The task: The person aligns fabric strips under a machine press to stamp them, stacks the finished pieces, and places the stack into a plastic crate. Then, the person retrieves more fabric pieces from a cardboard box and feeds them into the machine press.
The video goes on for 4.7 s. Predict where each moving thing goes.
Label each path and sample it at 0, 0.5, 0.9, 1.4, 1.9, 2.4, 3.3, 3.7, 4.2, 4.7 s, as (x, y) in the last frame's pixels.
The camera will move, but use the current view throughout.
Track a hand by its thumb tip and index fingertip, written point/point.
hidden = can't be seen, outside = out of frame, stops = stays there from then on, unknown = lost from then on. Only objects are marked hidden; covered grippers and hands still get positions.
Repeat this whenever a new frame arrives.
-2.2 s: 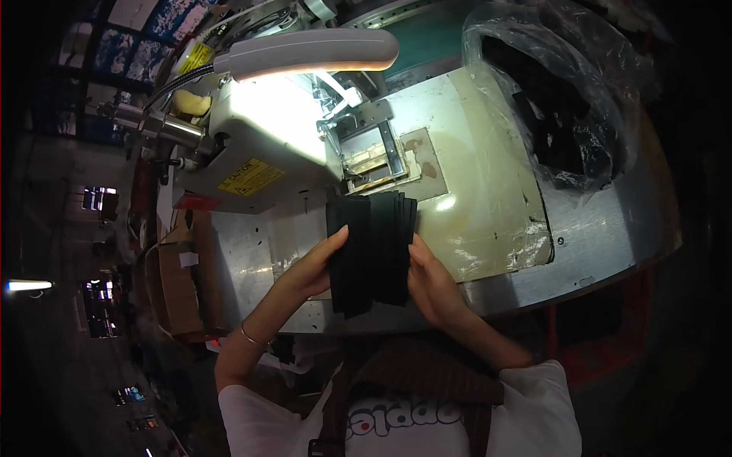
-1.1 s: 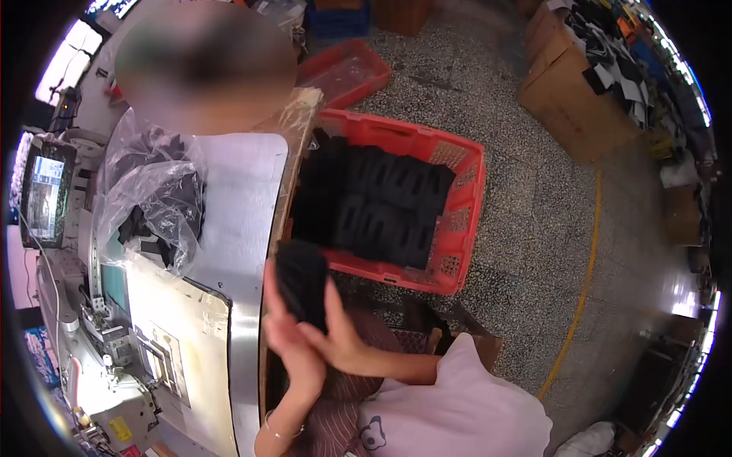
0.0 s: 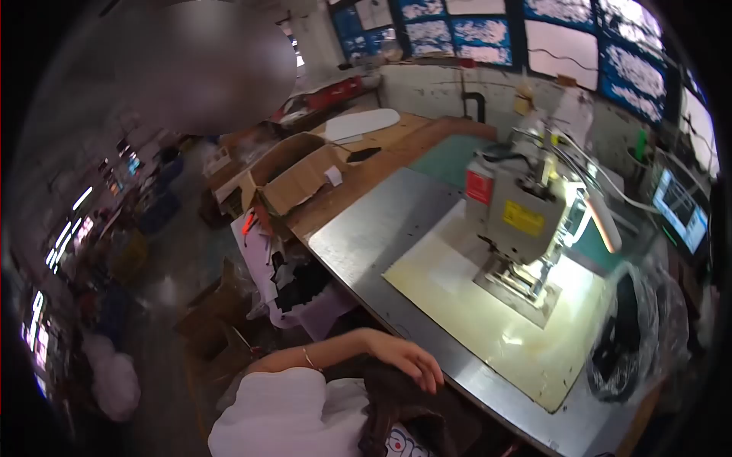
thick stack of black fabric strips: hidden hidden (257, 160) (277, 176) (276, 177) (279, 121) (373, 213) stops
thin stack of black fabric strips: hidden hidden hidden hidden hidden hidden (271, 189) (276, 156) (369, 263) (444, 283)

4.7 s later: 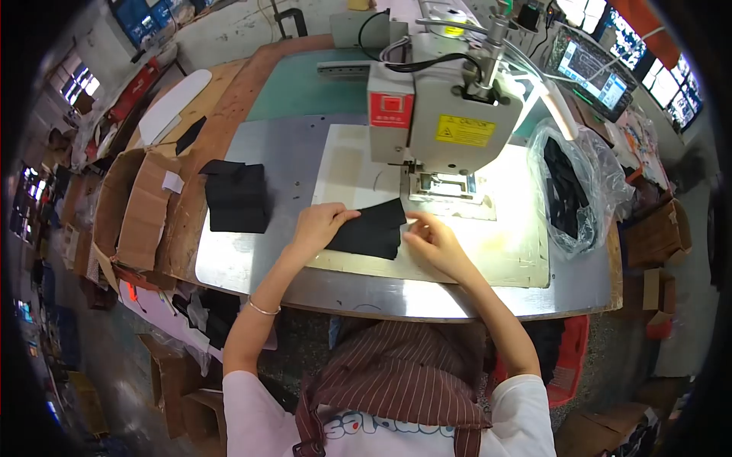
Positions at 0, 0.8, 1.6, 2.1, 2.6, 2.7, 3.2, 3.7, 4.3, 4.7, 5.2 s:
thin stack of black fabric strips: (368, 231) (336, 202) (347, 190) (346, 198) (349, 187) stops
black fabric strip: hidden hidden hidden hidden (425, 237) (434, 242) (444, 197) (447, 195) (455, 192) (454, 193) hidden
left hand: (356, 214)/(343, 218) (346, 238)/(347, 231) (333, 195)/(331, 187) (331, 193)/(333, 183) (416, 232)/(417, 228) (429, 238)/(425, 232) (392, 207)/(407, 196) (397, 210)/(409, 198) (399, 210)/(409, 200) (404, 205)/(417, 195) (429, 222)/(433, 207)
right hand: (408, 232)/(408, 215) (348, 223)/(345, 208) (504, 199)/(466, 190) (567, 226)/(566, 209) (454, 244)/(454, 239) (452, 242)/(457, 245) (476, 195)/(485, 202) (477, 192)/(480, 189) (492, 214)/(489, 200) (551, 191)/(555, 196) (446, 185)/(452, 185)

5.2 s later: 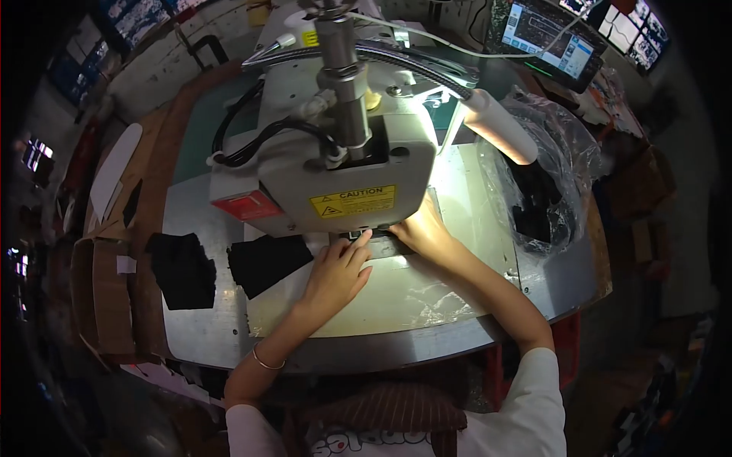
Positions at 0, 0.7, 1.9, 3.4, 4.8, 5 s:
thin stack of black fabric strips: (268, 263) (268, 263) (268, 263) (248, 248) (260, 243) (260, 243)
black fabric strip: hidden hidden hidden hidden (377, 266) (381, 234)
small black patch: (383, 232) hidden hidden hidden (403, 296) (403, 296)
left hand: (366, 270)/(367, 253) (377, 260)/(386, 229) (359, 262)/(361, 231) (266, 258)/(254, 244) (349, 263)/(349, 251) (321, 261)/(331, 251)
right hand: (380, 221)/(388, 218) (398, 256)/(400, 231) unknown

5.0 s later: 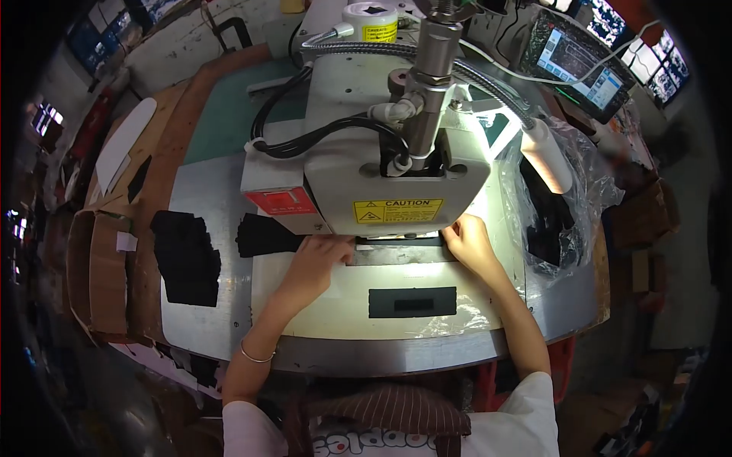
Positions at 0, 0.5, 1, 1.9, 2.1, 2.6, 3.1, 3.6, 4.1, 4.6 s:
small black patch: hidden hidden hidden (396, 274) (393, 238) hidden hidden hidden hidden hidden
left hand: (335, 262)/(346, 253) (340, 266)/(354, 247) (342, 261)/(362, 239) (394, 276)/(379, 277) (375, 265)/(358, 265) (386, 275)/(378, 264) (391, 267)/(396, 236) (401, 265)/(409, 236) (387, 267)/(396, 243) (369, 265)/(373, 244)
right hand: (441, 226)/(445, 231) (445, 258)/(447, 240) (529, 242)/(528, 228) (406, 277)/(406, 274) (414, 228)/(419, 229) (412, 223)/(416, 226) (411, 262)/(418, 239) (422, 257)/(421, 237) (417, 263)/(413, 244) (400, 312)/(393, 286)

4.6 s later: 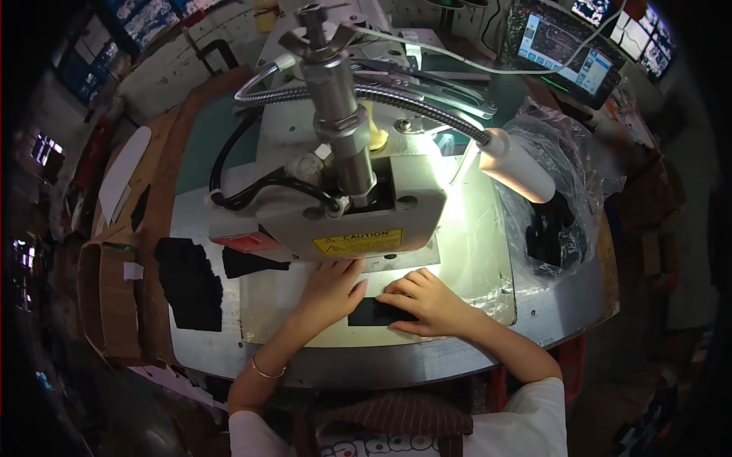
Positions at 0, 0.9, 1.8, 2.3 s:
black fabric strip: (383, 259) (383, 259) (383, 259) (473, 235)
left hand: (360, 282)/(363, 261) (262, 247)/(256, 238) (259, 247)/(258, 234) (269, 259)/(269, 251)
right hand: (394, 326)/(385, 303) (393, 324)/(383, 299) (446, 232)/(444, 218) (503, 236)/(510, 232)

